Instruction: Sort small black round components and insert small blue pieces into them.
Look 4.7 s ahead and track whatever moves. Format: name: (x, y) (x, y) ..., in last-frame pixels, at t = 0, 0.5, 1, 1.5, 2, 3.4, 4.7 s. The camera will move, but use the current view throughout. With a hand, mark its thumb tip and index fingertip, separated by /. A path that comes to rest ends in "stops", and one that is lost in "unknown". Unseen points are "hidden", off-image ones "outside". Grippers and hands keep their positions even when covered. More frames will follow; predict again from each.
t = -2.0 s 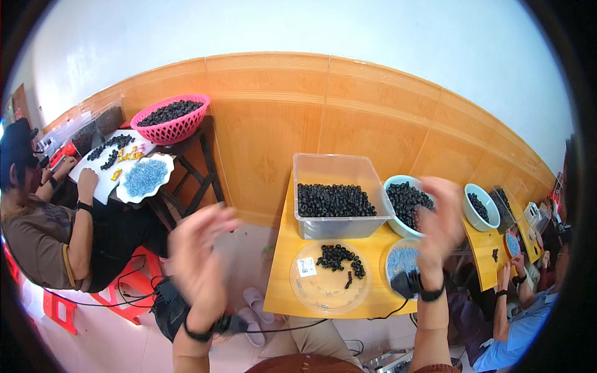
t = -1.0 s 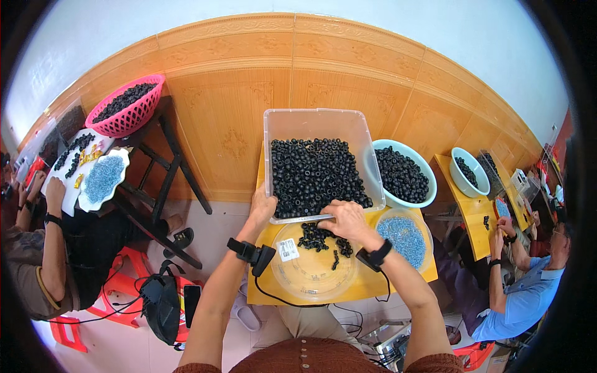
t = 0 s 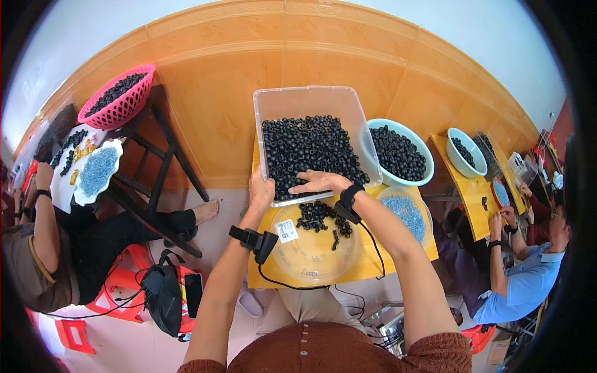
handful of black round components: hidden hidden (305, 187) (316, 172) (362, 184) hidden hidden
right hand: (290, 193)/(300, 176) (288, 195)/(296, 180) (295, 197)/(293, 179) (303, 166)/(303, 168) (354, 171)/(352, 172) (310, 185)/(314, 167) (300, 161)/(298, 158)

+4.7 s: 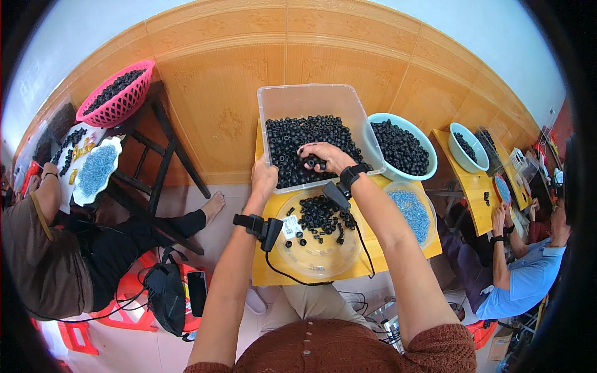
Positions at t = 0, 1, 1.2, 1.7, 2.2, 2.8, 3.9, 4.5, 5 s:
handful of black round components: (314, 161) (343, 212) (332, 211) hidden hidden hidden hidden hidden hidden
black round component: hidden hidden hidden (301, 239) (301, 239) (301, 239) (283, 257) (289, 261) (268, 258)
left hand: (270, 166)/(273, 155) (264, 145)/(263, 153) (265, 180)/(257, 177) (304, 246)/(291, 218) (274, 242)/(272, 227) (302, 246)/(304, 235) (275, 254)/(285, 248) (286, 263)/(289, 255) (266, 261)/(266, 253)
right hand: (302, 155)/(300, 152) (334, 205)/(331, 202) (325, 213)/(322, 206) (362, 220)/(356, 213) (340, 252)/(340, 247) (349, 247)/(349, 244) (313, 228)/(305, 227) stops

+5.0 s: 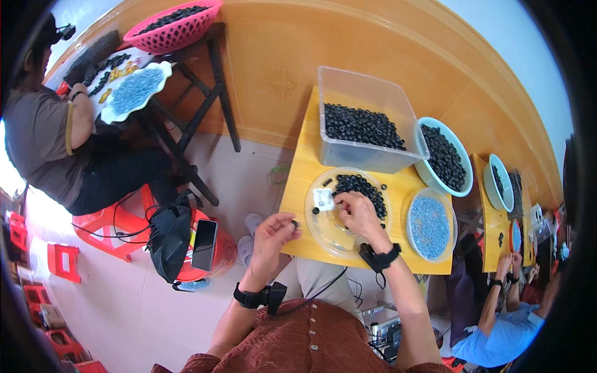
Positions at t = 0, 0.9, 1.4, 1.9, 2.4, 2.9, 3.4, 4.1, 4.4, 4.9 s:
black round component: (294, 224) (337, 244) (338, 244) (343, 253) (345, 248) (320, 240) (311, 239) (313, 243) (316, 245) (337, 250)
black round component: (383, 186) (383, 186) (383, 186) (383, 186) (383, 186) (383, 186) (370, 191) hidden hidden hidden
small black insert: hidden hidden hidden hidden hidden hidden hidden hidden (349, 221) (347, 245)
left hand: (291, 226)/(293, 218) (335, 251)/(336, 239) (334, 250)/(337, 240) (337, 258)/(342, 247) (340, 255)/(343, 243) (317, 243)/(317, 232) (307, 243)/(306, 232) (310, 247)/(310, 236) (312, 249)/(315, 237) (333, 253)/(337, 242)
right hand: (344, 210)/(338, 203) (352, 244)/(347, 237) (350, 249)/(347, 238) (352, 257)/(354, 251) (354, 251)/(356, 248) (389, 187)/(389, 178) (370, 196)/(371, 190) (348, 223)/(349, 219) (353, 225)/(351, 218) (350, 247)/(346, 239)

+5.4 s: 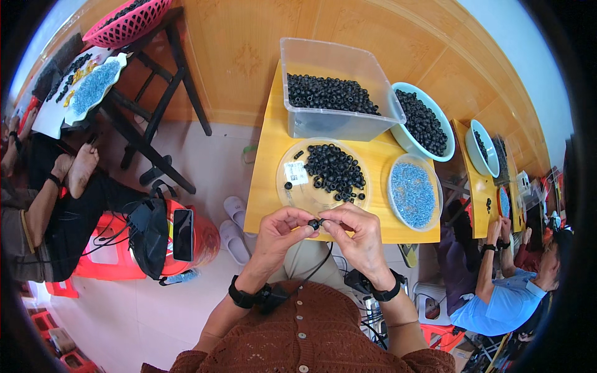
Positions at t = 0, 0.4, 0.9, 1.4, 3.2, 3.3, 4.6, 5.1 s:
black round component: (314, 224) (316, 225) (315, 221) (313, 227) (414, 160) (416, 161) (427, 157) (438, 149)
left hand: (310, 230)/(311, 217) (312, 231)/(312, 220) (312, 227)/(312, 218) (308, 229)/(306, 215) (278, 216)/(291, 211) (279, 218)/(291, 209) (90, 101)/(93, 57) (82, 54)/(93, 52)
right hand: (328, 225)/(322, 215) (327, 226)/(322, 219) (324, 222)/(323, 219) (322, 233)/(322, 227) (407, 172)/(406, 164) (412, 171)/(411, 163) (425, 162)/(423, 154) (438, 153)/(437, 146)

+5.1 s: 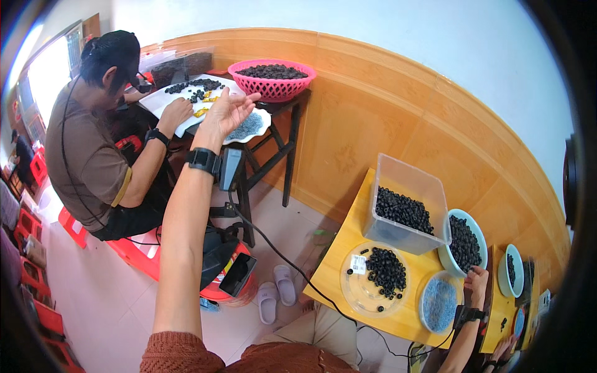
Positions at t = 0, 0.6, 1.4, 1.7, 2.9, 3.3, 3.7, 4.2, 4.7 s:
black round component: hidden hidden hidden hidden (337, 298) (335, 296) (334, 294) (347, 297) (353, 300)
left hand: (237, 90)/(244, 94) (297, 287)/(318, 271) (321, 307)/(331, 298) (319, 301)/(327, 292) (335, 299)/(340, 295) (333, 294)/(338, 292) (331, 294)/(336, 291) (343, 295)/(350, 292) (350, 304)/(354, 297)
right hand: (470, 272)/(471, 266) (466, 271)/(465, 265) (474, 253)/(476, 247) (424, 284)/(422, 278) (366, 307)/(369, 301) (377, 300)/(377, 296) (379, 298)/(380, 296) (371, 297)/(369, 291) (357, 303)/(358, 297)

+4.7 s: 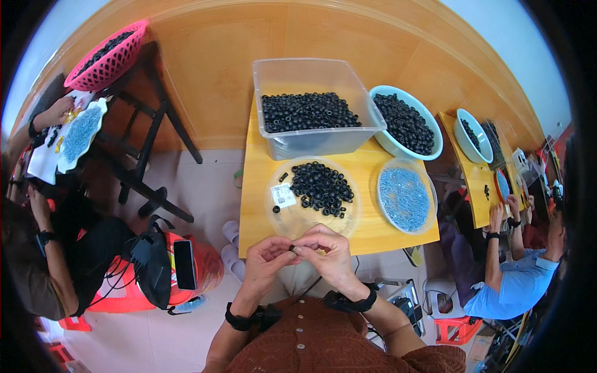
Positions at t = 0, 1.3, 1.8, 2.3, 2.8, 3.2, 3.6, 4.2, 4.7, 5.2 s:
black round component: (292, 248) (289, 253) (291, 252) (293, 252) (295, 250) (298, 251) (299, 251) stops
small black insert: hidden (335, 215) (329, 225) (323, 233) (305, 246) (303, 249) hidden hidden hidden hidden
right hand: (298, 250)/(295, 243) (337, 220)/(336, 214) (335, 225)/(328, 218) (328, 232)/(322, 226) (311, 247)/(303, 240) (312, 249)/(303, 242) stops

